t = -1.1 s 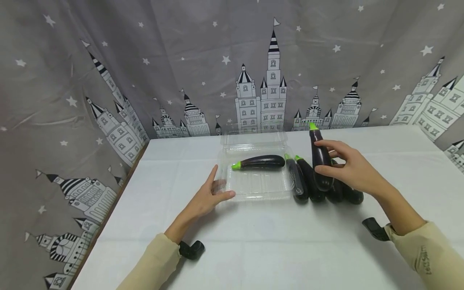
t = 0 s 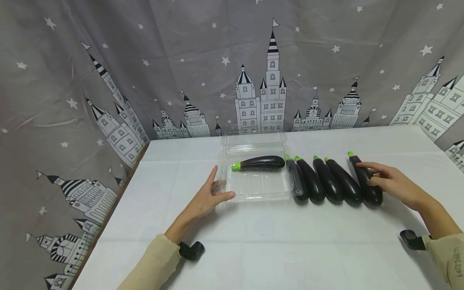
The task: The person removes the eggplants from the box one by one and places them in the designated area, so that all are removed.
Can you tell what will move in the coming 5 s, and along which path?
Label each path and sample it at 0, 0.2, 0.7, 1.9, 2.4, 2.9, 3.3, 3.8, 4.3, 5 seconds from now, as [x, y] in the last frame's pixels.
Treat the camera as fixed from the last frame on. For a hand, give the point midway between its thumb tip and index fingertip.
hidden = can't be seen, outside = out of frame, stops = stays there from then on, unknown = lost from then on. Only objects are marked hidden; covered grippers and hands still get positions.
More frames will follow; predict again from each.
dark purple eggplant: [366, 181] [364, 182] [363, 183] [364, 183] [362, 184] [362, 184] [355, 184] stops
right hand: [352, 171] [351, 173] [349, 175] [352, 175] [351, 177] [352, 176] [348, 169] [320, 164] [285, 166] [253, 155]

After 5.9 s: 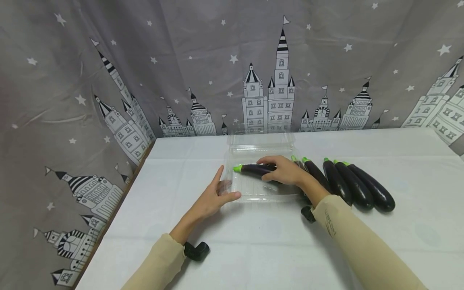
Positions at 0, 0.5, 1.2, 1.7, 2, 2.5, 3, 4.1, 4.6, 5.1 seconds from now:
dark purple eggplant: [262, 171] [262, 173] [264, 160] [271, 154] [272, 158] [279, 160] [299, 158] [404, 175] [405, 180] [394, 185]
right hand: [251, 170] [251, 173] [252, 160] [256, 152] [259, 156] [265, 158] [286, 158] [388, 171] [387, 177] [380, 179]

